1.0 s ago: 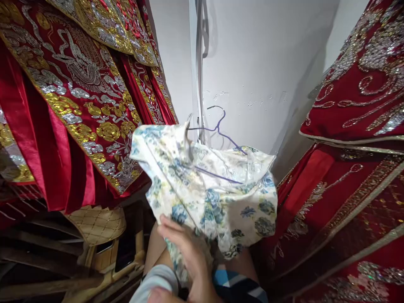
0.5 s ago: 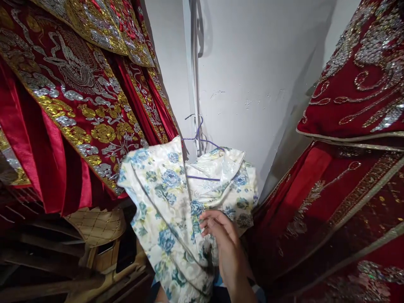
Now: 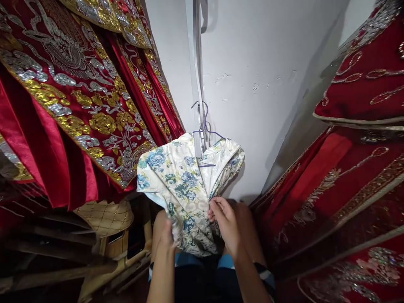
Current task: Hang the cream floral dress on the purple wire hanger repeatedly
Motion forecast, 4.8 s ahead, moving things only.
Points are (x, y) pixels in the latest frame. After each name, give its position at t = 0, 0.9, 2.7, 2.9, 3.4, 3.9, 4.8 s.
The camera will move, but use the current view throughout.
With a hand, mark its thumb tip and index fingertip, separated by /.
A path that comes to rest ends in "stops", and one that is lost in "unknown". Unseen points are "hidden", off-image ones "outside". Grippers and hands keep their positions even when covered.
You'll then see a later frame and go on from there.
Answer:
cream floral dress: (189, 189) (204, 179) (211, 181) (218, 192) (217, 227) (216, 223) (206, 190)
right hand: (210, 202)/(210, 205) (205, 203)/(207, 210) (224, 200)/(228, 206) (223, 207)/(232, 214) (227, 197)/(212, 204) (236, 202)/(241, 205) (228, 159)/(240, 164)

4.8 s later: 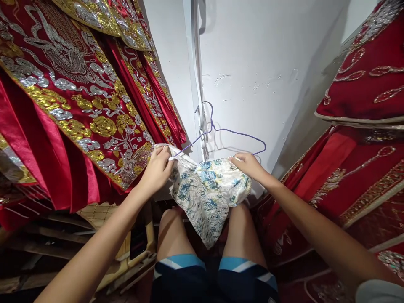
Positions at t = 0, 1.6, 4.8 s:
cream floral dress: (207, 192) (209, 190) (191, 186)
left hand: (176, 159)/(175, 165) (148, 163)/(168, 156) (208, 223)/(204, 210)
right hand: (229, 160)/(241, 165) (263, 151)/(249, 155) (215, 205)/(217, 216)

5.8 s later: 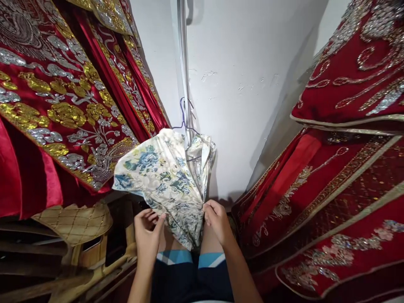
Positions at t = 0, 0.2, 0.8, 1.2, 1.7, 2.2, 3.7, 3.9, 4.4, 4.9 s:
cream floral dress: (172, 181) (186, 179) (176, 175) (180, 180) (185, 176) (184, 186) (209, 216) (210, 221) (197, 228) (182, 190)
left hand: (167, 214)/(157, 211) (184, 213)/(178, 209) (195, 213)/(195, 219) (172, 161)/(174, 155) (178, 148)/(176, 154) (184, 142)/(185, 147) (219, 214)/(224, 215) (205, 206)/(207, 185) (172, 230)/(164, 229) (150, 178)/(148, 183)

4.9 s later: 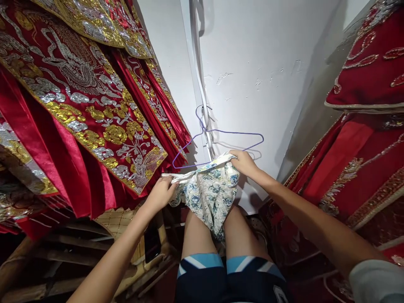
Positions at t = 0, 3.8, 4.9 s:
cream floral dress: (208, 192) (217, 190) (205, 190)
right hand: (233, 161)/(230, 163) (275, 151)/(267, 152) (235, 208)/(238, 220)

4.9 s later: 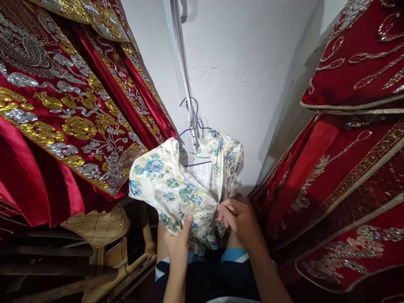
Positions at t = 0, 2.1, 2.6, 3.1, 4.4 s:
cream floral dress: (188, 189) (213, 174) (211, 190) (209, 230) (199, 194)
left hand: (189, 215)/(179, 211) (166, 178)/(165, 170) (175, 188)/(176, 189) (215, 198)/(217, 196) (152, 183)/(157, 185)
right hand: (217, 206)/(220, 217) (216, 196)/(222, 207) (223, 200)/(229, 211) (211, 211)/(201, 206) (227, 158)/(227, 161)

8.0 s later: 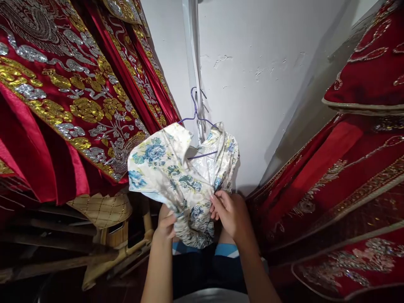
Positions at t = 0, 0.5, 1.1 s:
cream floral dress: (184, 178) (193, 176) (192, 172)
left hand: (192, 204)/(192, 198) (183, 199)/(171, 194) (209, 206)/(207, 211)
right hand: (212, 194)/(213, 203) (209, 201)/(210, 213) (201, 155)/(203, 164)

